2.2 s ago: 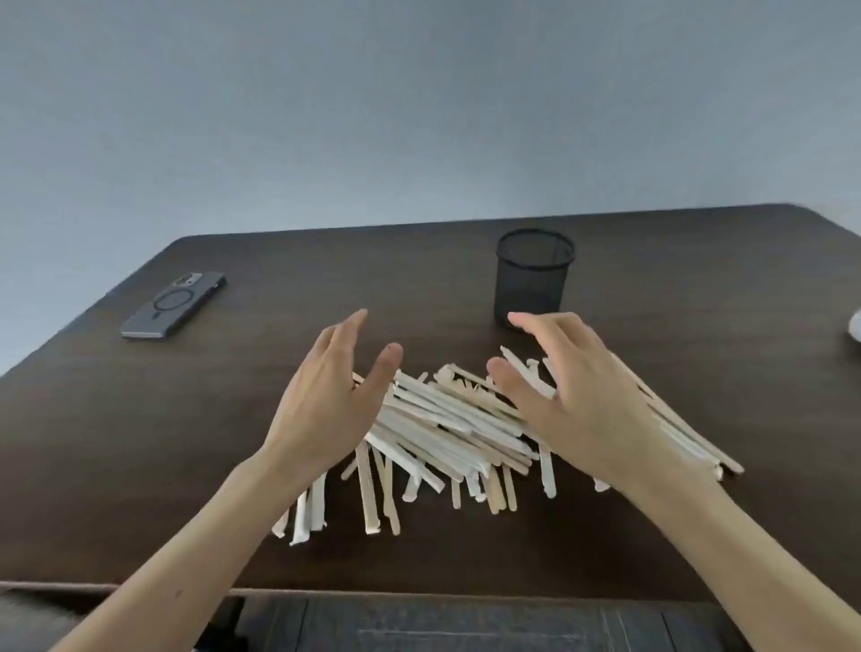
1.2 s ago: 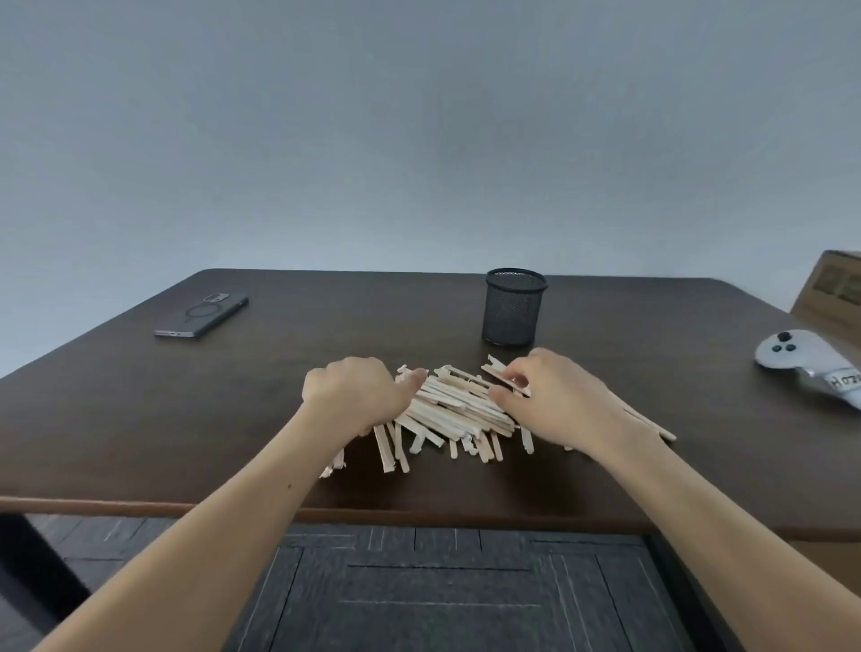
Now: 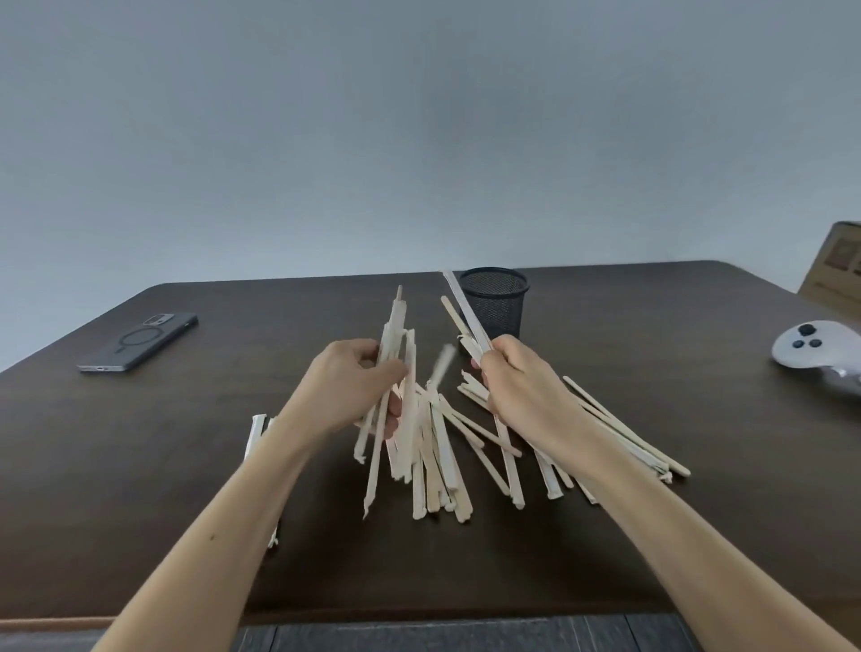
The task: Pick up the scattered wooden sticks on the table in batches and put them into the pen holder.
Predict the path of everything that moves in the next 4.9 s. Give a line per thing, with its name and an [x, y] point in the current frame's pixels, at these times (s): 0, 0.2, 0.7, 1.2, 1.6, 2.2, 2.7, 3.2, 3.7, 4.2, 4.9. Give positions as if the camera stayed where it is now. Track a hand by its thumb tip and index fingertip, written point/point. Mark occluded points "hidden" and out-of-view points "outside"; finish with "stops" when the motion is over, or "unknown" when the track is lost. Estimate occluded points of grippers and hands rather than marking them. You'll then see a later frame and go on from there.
bunch of wooden sticks: [387, 380] [383, 377] [371, 338] [371, 331] [383, 367] [470, 219] [482, 297] [482, 297] [482, 297] [482, 297] hidden
bunch of wooden sticks: [487, 367] [499, 361] [498, 338] [513, 338] [514, 373] [534, 228] [503, 304] [503, 304] [503, 304] [503, 304] hidden
bunch of wooden sticks: hidden hidden hidden hidden hidden hidden hidden hidden [403, 425] [376, 401] [375, 327]
bunch of wooden sticks: hidden hidden hidden hidden hidden hidden hidden hidden [515, 433] [513, 391] [524, 326]
left hand: [393, 367]/[401, 377] [391, 363]/[398, 375] [381, 329]/[385, 339] [397, 299]/[373, 356] [400, 307]/[377, 365] [466, 148]/[465, 213] [462, 206]/[441, 245] [464, 412]/[386, 426] [424, 403]/[393, 421] [369, 398]/[378, 415] [412, 310]/[373, 360]
right hand: [488, 349]/[483, 373] [493, 343]/[478, 360] [476, 333]/[463, 343] [480, 308]/[485, 318] [489, 304]/[478, 350] [557, 154]/[531, 200] [531, 223]/[546, 242] [486, 422]/[540, 399] [490, 426]/[516, 410] [508, 388]/[519, 403] [502, 318]/[501, 363]

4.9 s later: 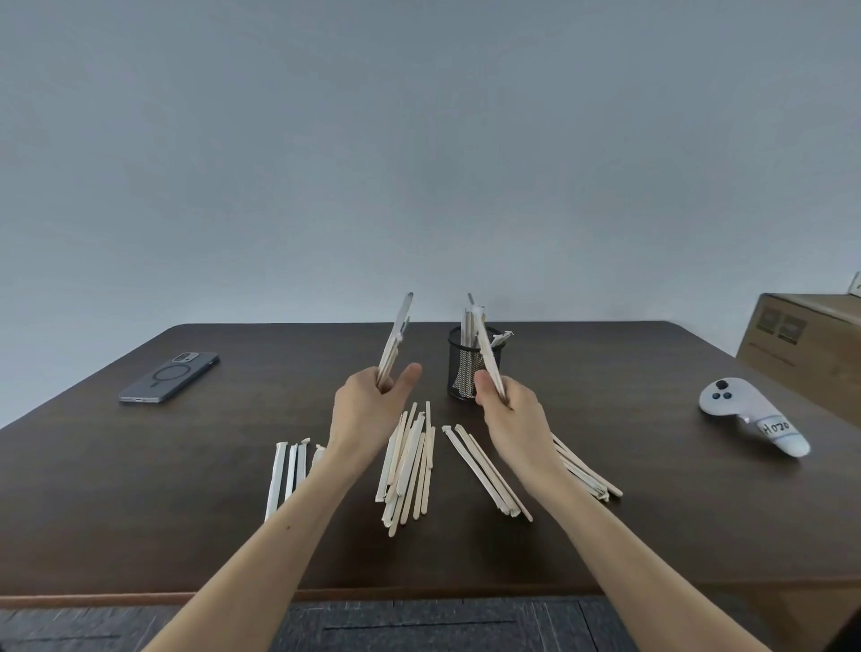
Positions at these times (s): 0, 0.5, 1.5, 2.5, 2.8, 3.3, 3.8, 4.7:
bunch of wooden sticks: [385, 374] [381, 398] [393, 375] [471, 336] hidden hidden hidden hidden
bunch of wooden sticks: [496, 376] [492, 398] [498, 386] [489, 336] hidden hidden hidden hidden
bunch of wooden sticks: [408, 468] [408, 468] [408, 468] [408, 468] [408, 468] [408, 468] [412, 450] [394, 458]
left hand: [413, 361]/[383, 399] [395, 362]/[393, 397] [400, 319]/[401, 355] [473, 280]/[465, 280] [430, 285]/[424, 278] [449, 463]/[385, 461] [410, 456]/[397, 455] [405, 466]/[392, 463]
right hand: [480, 370]/[479, 404] [464, 374]/[473, 398] [495, 344]/[475, 382] [484, 290]/[498, 303] [509, 298]/[528, 296] [448, 465]/[490, 470] [493, 461]/[488, 443] [484, 451]/[494, 446]

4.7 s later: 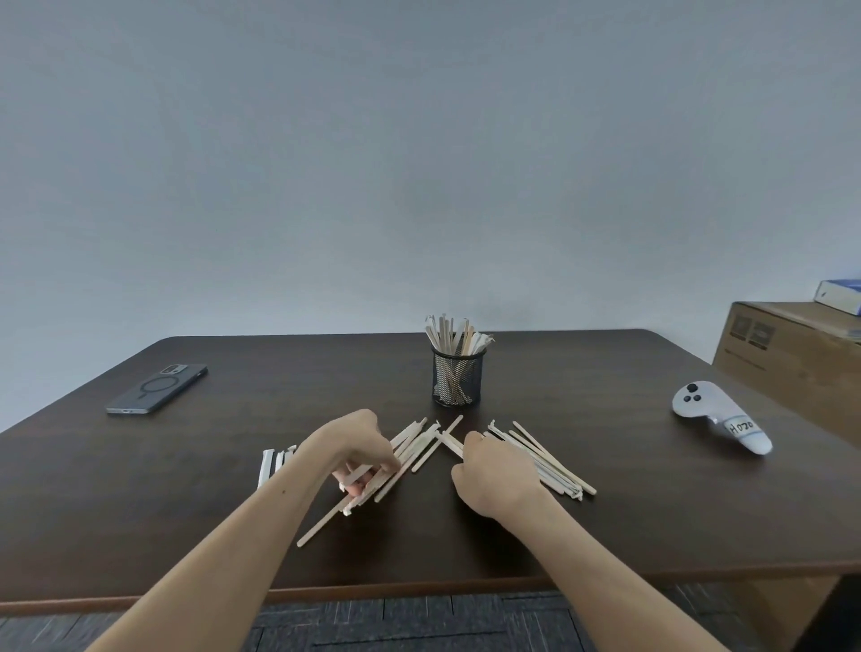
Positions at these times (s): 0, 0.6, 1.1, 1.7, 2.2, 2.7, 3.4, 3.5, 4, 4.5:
bunch of wooden sticks: [379, 464] [378, 420] [373, 382] [397, 372] [445, 294] [441, 337] hidden hidden hidden hidden
bunch of wooden sticks: [478, 465] [470, 431] [468, 405] [474, 376] [485, 289] [470, 342] hidden hidden hidden hidden
bunch of white paper-wrapped sticks: [274, 470] [274, 470] [274, 470] [274, 470] [274, 470] [274, 470] [274, 470] [294, 496] [301, 491] [318, 472]
bunch of wooden sticks: hidden [400, 475] [400, 475] [400, 475] [400, 475] [400, 475] [400, 475] [396, 473] [419, 468] [438, 460]
left hand: [389, 470]/[376, 468] [377, 423]/[380, 417] [393, 372]/[380, 401] [399, 330]/[413, 373] [453, 268]/[452, 303] [430, 274]/[412, 270] [310, 475]/[263, 488] [305, 479]/[275, 489] [287, 476]/[287, 475] [322, 476]/[310, 451]
right hand: [465, 455]/[475, 450] [464, 432]/[458, 437] [454, 379]/[448, 413] [475, 337]/[460, 386] [484, 261]/[475, 298] [503, 272]/[505, 290] [373, 456]/[408, 474] [361, 467]/[402, 473] [397, 465]/[412, 453] [429, 477]/[443, 444]

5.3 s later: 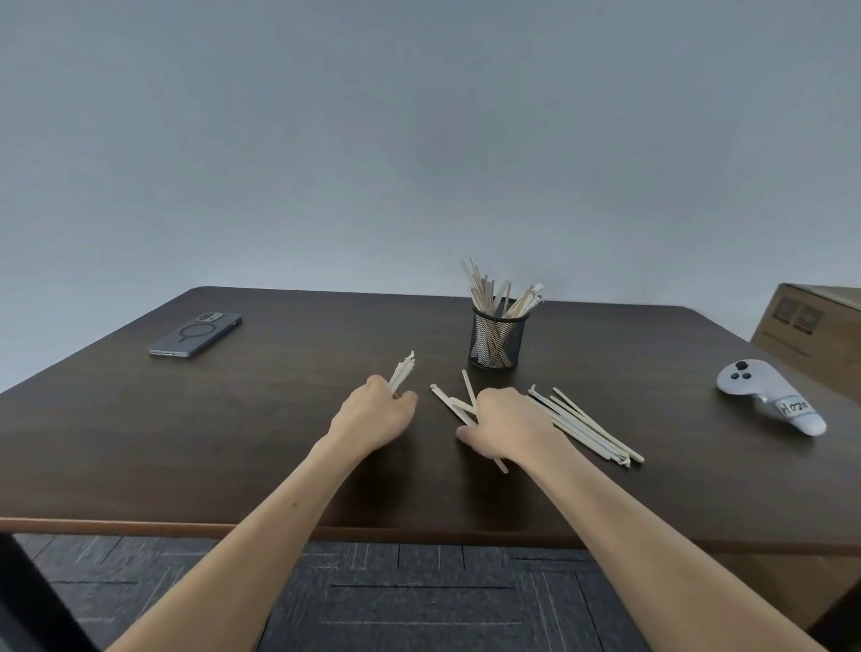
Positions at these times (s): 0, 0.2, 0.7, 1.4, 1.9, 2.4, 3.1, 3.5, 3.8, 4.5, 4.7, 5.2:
bunch of white paper-wrapped sticks: [378, 403] [375, 404] [379, 403] [414, 344] [422, 383] [472, 281] [488, 276] hidden hidden hidden hidden hidden
bunch of wooden sticks: [478, 421] [481, 419] [491, 413] [498, 347] [489, 401] [533, 279] [526, 287] hidden hidden hidden hidden hidden
pair of wooden sticks: hidden hidden hidden [470, 399] [470, 399] [470, 399] [470, 399] [470, 399] [470, 399] [478, 413] [476, 422] [442, 405]
bunch of wooden sticks: [588, 428] [588, 428] [588, 428] [588, 428] [588, 428] [588, 428] [588, 428] [588, 428] [565, 422] [535, 437] [531, 433] [541, 429]
left hand: [404, 393]/[389, 404] [400, 400]/[387, 411] [402, 403]/[390, 411] [434, 308]/[425, 345] [423, 337]/[434, 384] [472, 246]/[461, 285] [501, 235]/[461, 231] [462, 336]/[448, 348] [482, 401]/[469, 398] [504, 400]/[468, 407] [479, 410]/[466, 406] [428, 399]/[429, 395]
right hand: [467, 426]/[486, 413] [495, 419]/[488, 399] [489, 416]/[499, 407] [478, 327]/[481, 354] [495, 337]/[479, 378] [536, 225]/[543, 262] [554, 232]/[562, 243] [551, 343]/[548, 350] [550, 410]/[550, 404] [520, 433]/[532, 419] [526, 433]/[529, 427] [545, 419]/[538, 399]

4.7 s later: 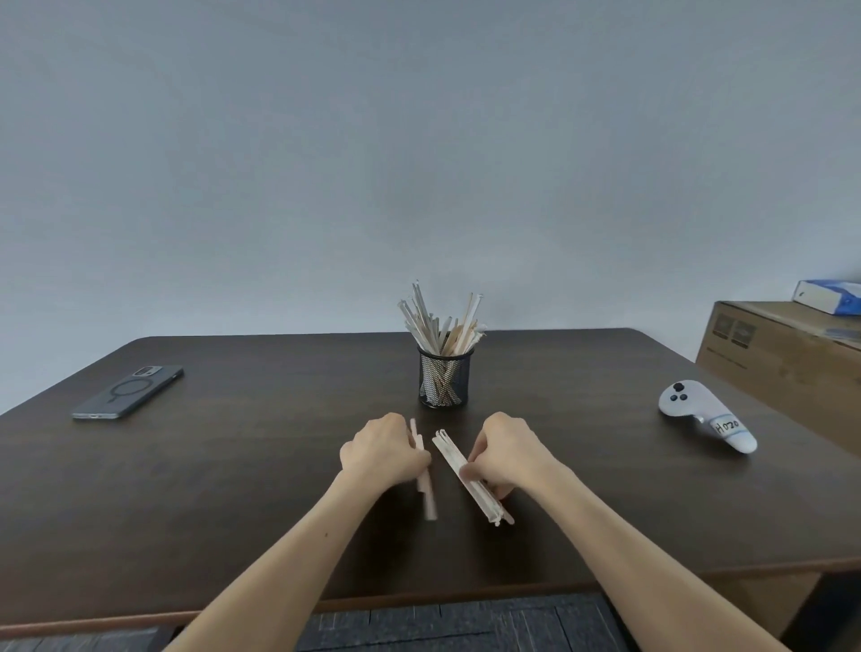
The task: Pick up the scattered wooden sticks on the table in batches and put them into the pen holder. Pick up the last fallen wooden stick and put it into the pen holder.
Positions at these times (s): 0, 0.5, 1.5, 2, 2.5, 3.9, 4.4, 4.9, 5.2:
pair of wooden sticks: [422, 467] [388, 452] [382, 402] [386, 377] [430, 270] hidden hidden hidden hidden
bunch of wooden sticks: [472, 477] [482, 471] [465, 410] [468, 389] [471, 282] hidden hidden hidden hidden
single wooden stick: hidden hidden hidden hidden hidden [467, 478] [467, 478] [424, 475] [407, 462]
left hand: [423, 455]/[412, 451] [371, 447]/[372, 442] [387, 379]/[402, 412] [391, 350]/[395, 393] [435, 247]/[423, 289] [427, 251]/[407, 285] [355, 295]/[359, 320] [424, 464]/[420, 456] [408, 454]/[401, 457]
right hand: [470, 477]/[474, 468] [488, 460]/[482, 438] [447, 379]/[453, 409] [474, 341]/[463, 380] [474, 251]/[469, 286] [447, 264]/[468, 295] [502, 266]/[503, 289] [493, 442]/[486, 450] [477, 434]/[470, 444]

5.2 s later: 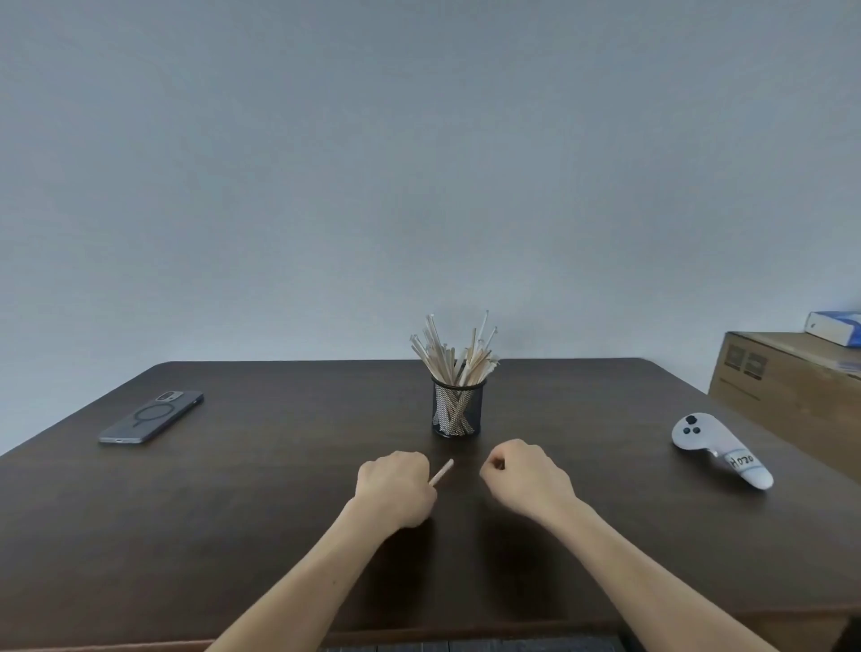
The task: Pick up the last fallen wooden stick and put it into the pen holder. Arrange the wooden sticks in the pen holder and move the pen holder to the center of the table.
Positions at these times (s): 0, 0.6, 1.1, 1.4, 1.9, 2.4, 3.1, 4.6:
black mesh pen holder: [457, 406] [457, 406] [457, 406] [457, 406] [442, 421] [427, 436] stops
single wooden stick: [421, 492] [438, 324] hidden hidden hidden hidden hidden hidden
left hand: [423, 484]/[416, 487] [433, 326]/[436, 330] [419, 317]/[420, 314] [445, 427]/[421, 400] [461, 439]/[431, 404] [447, 454]/[419, 418] [444, 455]/[418, 417] [436, 454]/[417, 418]
right hand: [491, 465]/[485, 475] [502, 371]/[499, 389] [496, 410]/[494, 426] [489, 410]/[495, 388] [495, 406]/[491, 375] [480, 358]/[490, 321] [476, 365]/[471, 341] [434, 381]/[429, 350]

